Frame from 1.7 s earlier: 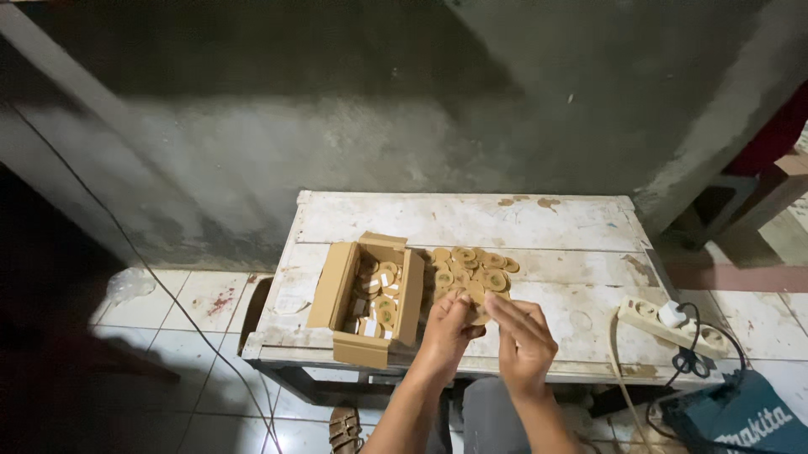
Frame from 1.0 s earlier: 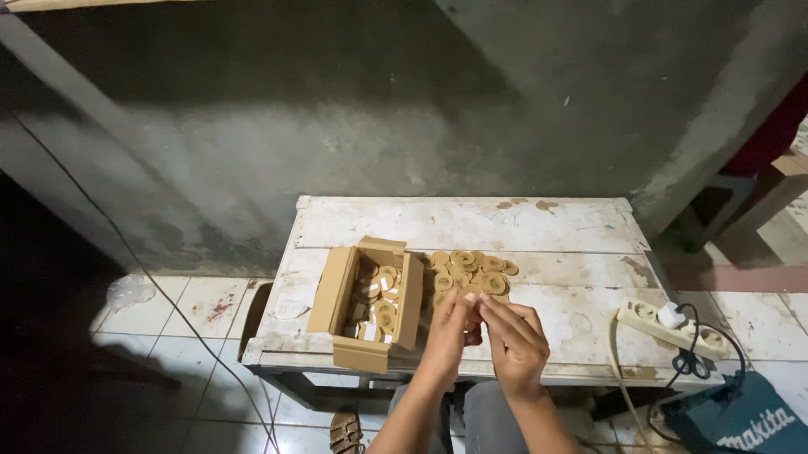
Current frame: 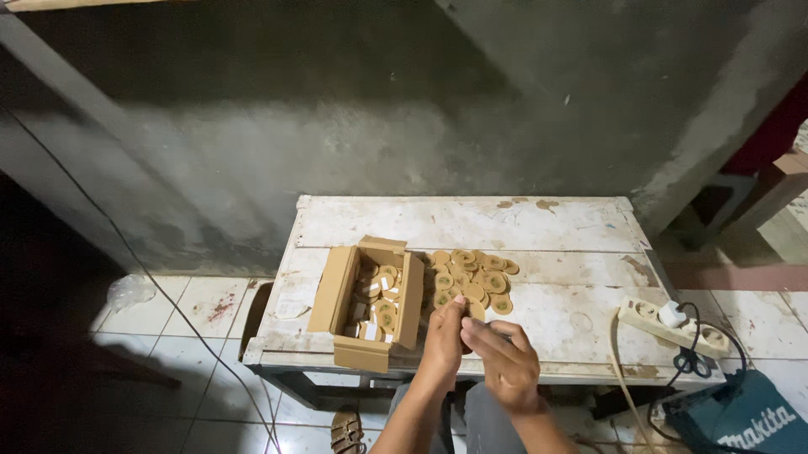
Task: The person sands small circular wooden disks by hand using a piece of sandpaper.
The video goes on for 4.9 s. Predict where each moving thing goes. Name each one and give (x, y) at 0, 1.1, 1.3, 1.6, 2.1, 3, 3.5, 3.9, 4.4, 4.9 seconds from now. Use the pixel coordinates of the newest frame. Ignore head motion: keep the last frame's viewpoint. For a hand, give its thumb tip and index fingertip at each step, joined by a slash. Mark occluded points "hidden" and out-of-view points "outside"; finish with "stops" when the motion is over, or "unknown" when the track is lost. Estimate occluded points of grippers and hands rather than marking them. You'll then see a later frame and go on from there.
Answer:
folded gray sandpaper: (495, 333) hidden hidden (509, 323) (505, 326) (490, 328) (505, 321) (505, 319) (501, 324) (497, 328)
right hand: (478, 341)/(464, 331) (484, 323)/(480, 314) (491, 317)/(482, 308) (482, 332)/(473, 320) (481, 348)/(479, 330) (481, 334)/(470, 325) (487, 327)/(477, 317) (487, 326)/(478, 319) (488, 342)/(472, 323) (482, 345)/(467, 330)

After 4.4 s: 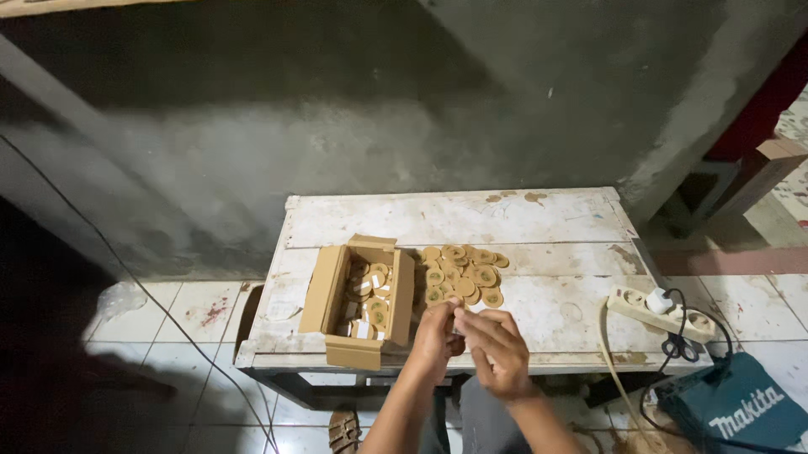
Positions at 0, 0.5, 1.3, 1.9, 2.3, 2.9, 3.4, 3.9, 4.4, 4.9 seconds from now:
right hand: (475, 337)/(458, 320) (469, 340)/(453, 326) (472, 336)/(462, 322) (474, 330)/(468, 318) (477, 335)/(462, 320) (481, 324)/(471, 311) (494, 319)/(479, 306) (484, 328)/(477, 311) (480, 325)/(463, 312) (472, 329)/(462, 315)

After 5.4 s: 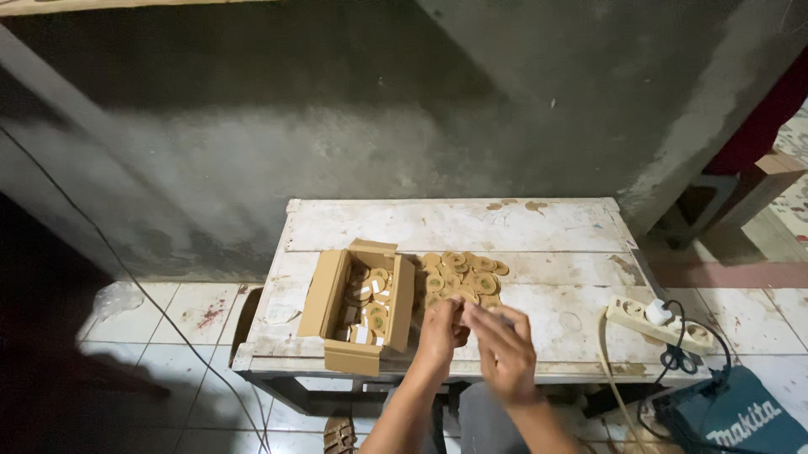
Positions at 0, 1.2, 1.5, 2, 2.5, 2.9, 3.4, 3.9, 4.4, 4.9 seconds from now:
round wooden disk: hidden (458, 319) (455, 317) (449, 312) (451, 315) (456, 320) (452, 317) (469, 333) (463, 334) (459, 323)
folded gray sandpaper: (497, 320) (487, 336) (490, 333) (489, 333) (489, 339) (500, 330) (491, 341) (506, 331) (504, 335) (504, 325)
right hand: (473, 329)/(470, 316) (468, 349)/(454, 332) (471, 344)/(466, 329) (464, 345)/(462, 327) (464, 346)/(456, 332) (473, 339)/(475, 320) (466, 347)/(456, 332) (490, 332)/(474, 321) (477, 341)/(469, 331) (484, 331)/(474, 318)

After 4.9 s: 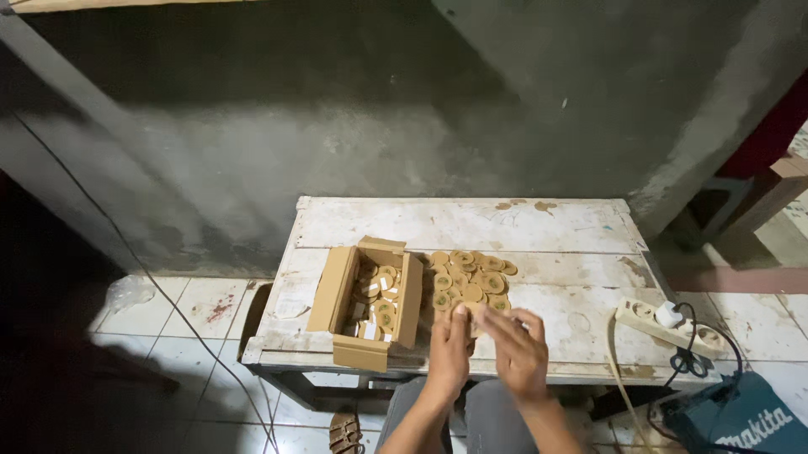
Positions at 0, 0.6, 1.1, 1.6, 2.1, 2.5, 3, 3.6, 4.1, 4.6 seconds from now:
round wooden disk: (470, 320) (464, 322) (463, 328) (465, 334) (472, 327) (479, 335) (468, 336) (472, 341) (458, 326) (453, 319)
folded gray sandpaper: (515, 323) (505, 327) (505, 341) hidden hidden hidden hidden hidden hidden hidden
left hand: (461, 306)/(466, 332) (462, 305)/(459, 327) (461, 307)/(451, 328) (464, 304)/(460, 337) (471, 314)/(474, 335) (473, 314)/(466, 339) (464, 321)/(454, 336) (470, 322)/(455, 340) (450, 306)/(440, 327) (445, 299)/(438, 322)
right hand: (495, 328)/(485, 316) (488, 338)/(476, 324) (481, 344)/(475, 334) (483, 341)/(473, 333) (478, 342)/(475, 331) (491, 338)/(483, 326) (479, 358)/(464, 350) (491, 343)/(476, 328) (474, 339)/(464, 322) (472, 326)/(459, 308)

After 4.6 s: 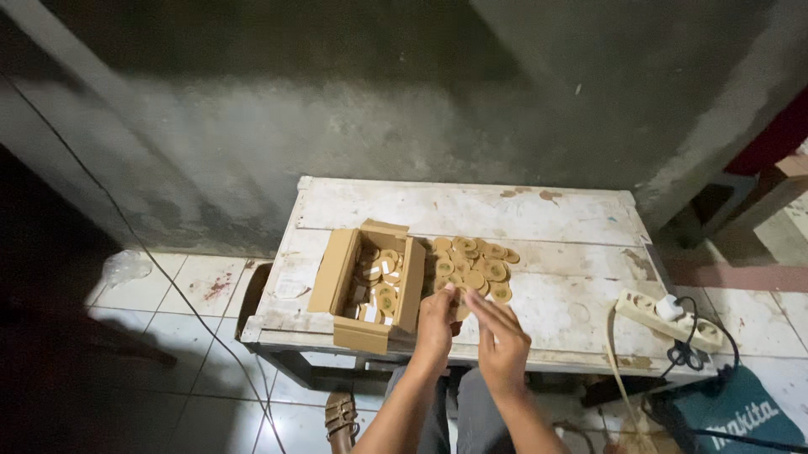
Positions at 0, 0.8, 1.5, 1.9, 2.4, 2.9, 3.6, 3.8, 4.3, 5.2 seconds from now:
round wooden disk: (458, 305) (457, 302) (467, 305) hidden hidden hidden (469, 325) (471, 322) (467, 323) (461, 321)
folded gray sandpaper: hidden hidden (502, 314) (497, 316) (500, 321) (501, 318) (501, 321) (499, 323) (491, 329) (490, 336)
left hand: (451, 285)/(443, 308) (447, 280)/(466, 298) (460, 285)/(462, 316) (460, 296)/(464, 316) (464, 297)/(467, 315) (463, 300)/(464, 321) (466, 304)/(471, 318) (469, 310)/(466, 323) (465, 310)/(462, 325) (459, 315)/(451, 332)
right hand: (479, 314)/(467, 295) (482, 325)/(469, 308) (481, 331)/(481, 309) (479, 335)/(475, 317) (479, 338)/(476, 320) (484, 335)/(478, 322) (477, 336)/(474, 320) (483, 330)/(476, 318) (489, 341)/(466, 330) (475, 324)/(475, 336)

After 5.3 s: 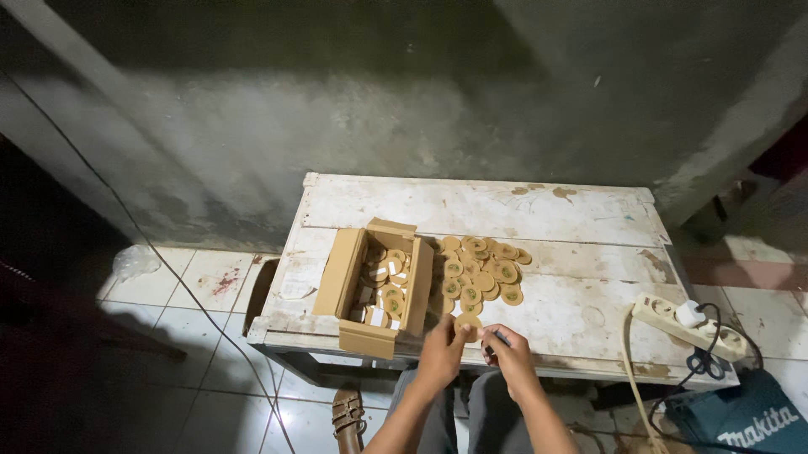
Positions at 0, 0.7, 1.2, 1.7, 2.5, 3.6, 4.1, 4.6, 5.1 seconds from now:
round wooden disk: (468, 328) (486, 275) (485, 285) stops
folded gray sandpaper: (497, 343) (474, 287) (479, 316) (501, 333) (527, 334) (507, 325) (519, 320) (503, 329) (500, 326)
round wooden disk: hidden hidden hidden hidden (393, 298) (477, 311) (481, 315) (467, 329) (471, 327)
left hand: (468, 324)/(455, 338) (399, 311)/(395, 311) (399, 314)/(392, 308) (388, 312)/(386, 300) (393, 314)/(393, 284) (493, 325)/(482, 290) (473, 308)/(471, 335) (464, 311)/(464, 337) (460, 308)/(458, 332)
right hand: (480, 330)/(481, 343) (473, 271)/(469, 276) (484, 299)/(478, 305) (503, 319)/(498, 316) (532, 320)/(523, 315) (501, 321)/(494, 315) (518, 316)/(518, 300) (486, 352)/(477, 336) (495, 346)/(491, 325)

